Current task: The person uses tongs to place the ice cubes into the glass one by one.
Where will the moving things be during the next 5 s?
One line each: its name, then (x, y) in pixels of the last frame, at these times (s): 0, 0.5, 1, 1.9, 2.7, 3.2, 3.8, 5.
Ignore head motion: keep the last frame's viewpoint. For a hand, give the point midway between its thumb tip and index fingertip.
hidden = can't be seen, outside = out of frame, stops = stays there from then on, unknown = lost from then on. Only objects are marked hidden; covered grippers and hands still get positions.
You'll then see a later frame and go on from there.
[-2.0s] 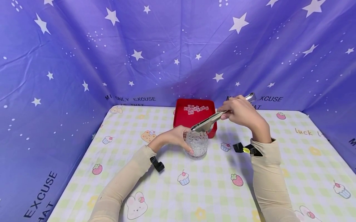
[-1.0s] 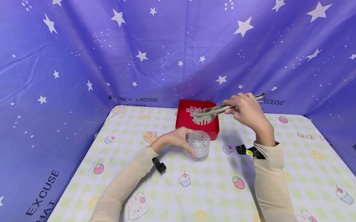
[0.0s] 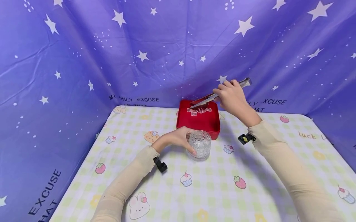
metal tongs: (219, 94) (215, 94) (213, 96) (211, 97) (210, 99) (211, 100) (211, 99) (229, 89)
right hand: (220, 94) (219, 95) (217, 98) (214, 98) (215, 99) (216, 100) (217, 99) (231, 86)

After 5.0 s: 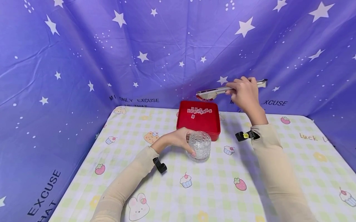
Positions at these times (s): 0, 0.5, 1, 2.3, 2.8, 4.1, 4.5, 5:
metal tongs: (230, 89) (234, 94) (236, 98) (225, 114) (224, 115) (224, 114) (229, 113) (230, 112)
right hand: (232, 87) (236, 92) (238, 98) (229, 115) (227, 116) (228, 115) (232, 114) (234, 112)

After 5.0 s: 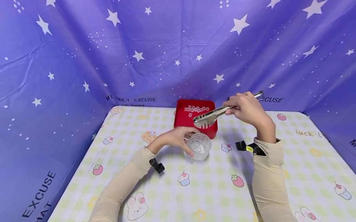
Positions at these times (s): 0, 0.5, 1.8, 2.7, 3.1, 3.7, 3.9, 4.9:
metal tongs: (226, 110) (233, 94) (206, 95) (203, 98) (202, 99) (203, 100) (203, 100) (207, 94)
right hand: (230, 110) (233, 93) (208, 97) (206, 100) (208, 100) (208, 99) (208, 99) (212, 94)

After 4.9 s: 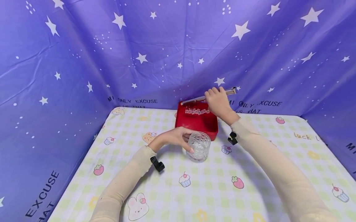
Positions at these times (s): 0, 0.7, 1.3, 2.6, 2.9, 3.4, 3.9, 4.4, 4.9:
metal tongs: (208, 97) (220, 94) (220, 104) (216, 119) (217, 112) (225, 88) (222, 80) (214, 87) (210, 94)
right hand: (213, 96) (226, 91) (227, 101) (221, 117) (221, 109) (229, 84) (227, 77) (216, 86) (211, 94)

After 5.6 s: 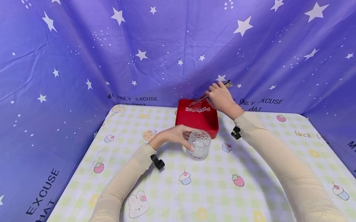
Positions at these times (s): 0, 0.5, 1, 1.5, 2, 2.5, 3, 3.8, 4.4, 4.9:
metal tongs: (209, 96) (208, 98) (207, 99) (206, 100) (207, 101) (207, 101) (208, 100) (217, 89) (225, 87) (227, 95)
right hand: (213, 96) (213, 99) (211, 100) (209, 102) (210, 102) (209, 102) (210, 100) (220, 87) (230, 86) (233, 95)

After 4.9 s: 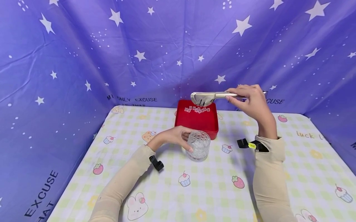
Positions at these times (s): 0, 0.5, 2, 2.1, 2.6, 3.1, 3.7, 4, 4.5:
metal tongs: (226, 96) (228, 103) (219, 116) (219, 116) (219, 116) (219, 111) (222, 90) (214, 90) (210, 94)
right hand: (232, 95) (234, 103) (223, 118) (223, 117) (224, 117) (224, 111) (225, 88) (218, 87) (214, 93)

